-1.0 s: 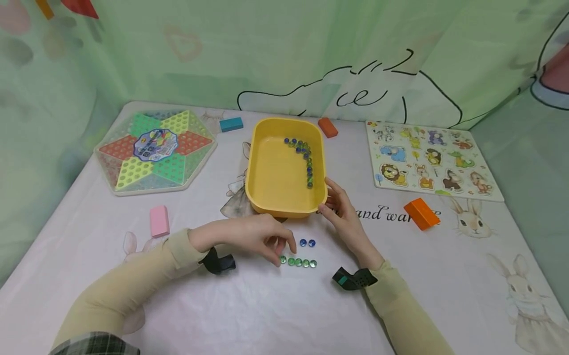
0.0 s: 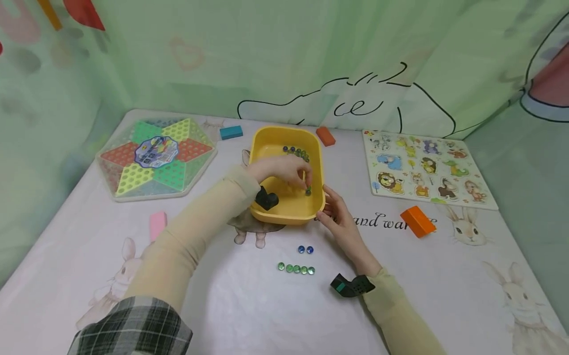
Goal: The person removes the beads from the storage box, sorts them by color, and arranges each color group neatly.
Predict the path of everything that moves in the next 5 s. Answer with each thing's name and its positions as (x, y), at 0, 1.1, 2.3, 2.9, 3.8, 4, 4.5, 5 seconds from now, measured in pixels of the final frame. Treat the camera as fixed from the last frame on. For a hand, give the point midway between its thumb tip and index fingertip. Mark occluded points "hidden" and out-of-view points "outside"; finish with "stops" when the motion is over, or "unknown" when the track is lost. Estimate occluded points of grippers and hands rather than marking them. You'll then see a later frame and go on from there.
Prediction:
left hand: (320, 186) (313, 191) (307, 249) (309, 249) (330, 197) (333, 175) (322, 184) (321, 190)

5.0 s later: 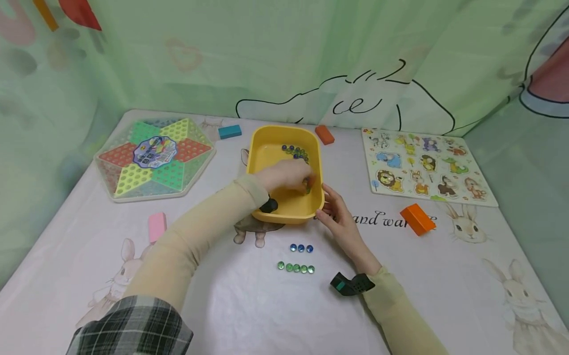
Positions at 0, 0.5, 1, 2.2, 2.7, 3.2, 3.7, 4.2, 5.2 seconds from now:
green glass bead: (304, 195) (300, 207) (295, 220) (274, 264) stops
left hand: (321, 189) (326, 185) (308, 221) (288, 264) (289, 266) (292, 258) (318, 191) (323, 176) (322, 178)

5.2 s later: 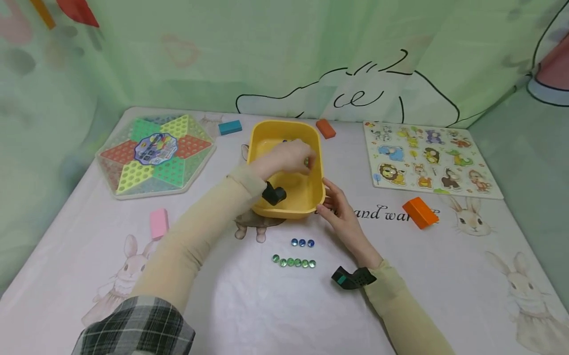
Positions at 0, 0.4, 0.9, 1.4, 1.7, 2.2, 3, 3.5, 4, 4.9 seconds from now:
blue glass bead: hidden (307, 168) (307, 168) (307, 168) (307, 168) (307, 168) (307, 168) (307, 168) (299, 189) (283, 231)
left hand: (322, 173) (315, 190) (303, 244) (301, 241) (302, 242) (301, 241) (320, 161) (319, 166) (320, 169) (295, 231)

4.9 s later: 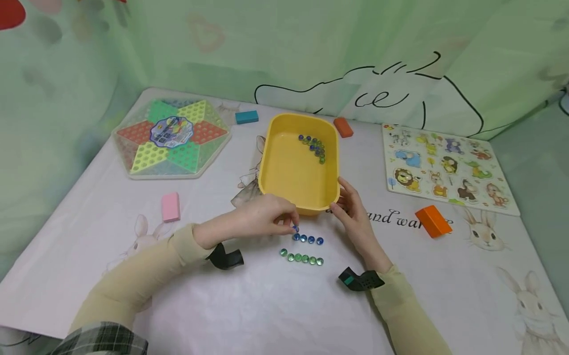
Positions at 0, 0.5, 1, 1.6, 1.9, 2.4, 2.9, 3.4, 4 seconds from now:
left hand: (309, 229) (303, 237) (303, 236) (331, 173) (345, 148) (337, 159) (334, 167) (340, 168) (306, 218)

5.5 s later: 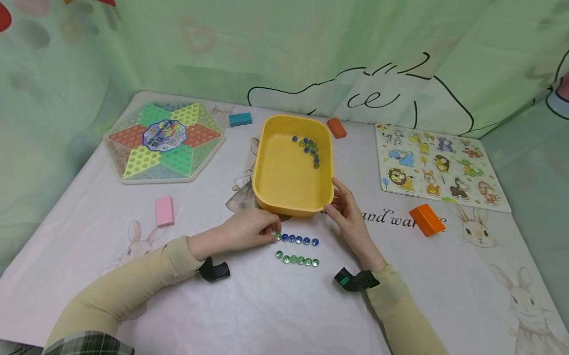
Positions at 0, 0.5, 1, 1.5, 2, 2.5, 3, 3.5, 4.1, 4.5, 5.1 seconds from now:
green glass bead: (277, 236) (278, 237) (278, 237) (284, 229) hidden hidden hidden (277, 249) (274, 254) stops
left hand: (291, 236) (295, 240) (326, 183) (289, 238) (312, 222) (331, 223) (312, 226) (289, 248) (285, 256) (287, 256) (298, 246)

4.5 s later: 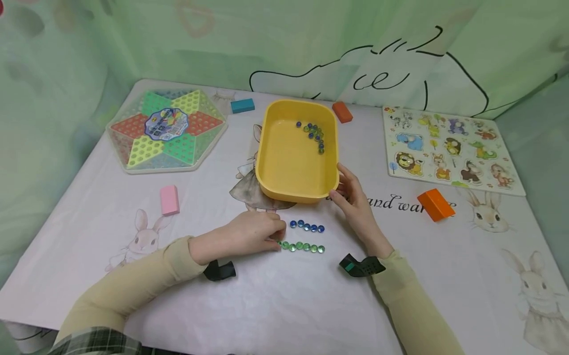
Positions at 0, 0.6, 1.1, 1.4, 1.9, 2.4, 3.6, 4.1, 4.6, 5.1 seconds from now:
left hand: (292, 245) (302, 235) (340, 142) (332, 150) (335, 157) (334, 160) (283, 243) (287, 239) (339, 152) (337, 146)

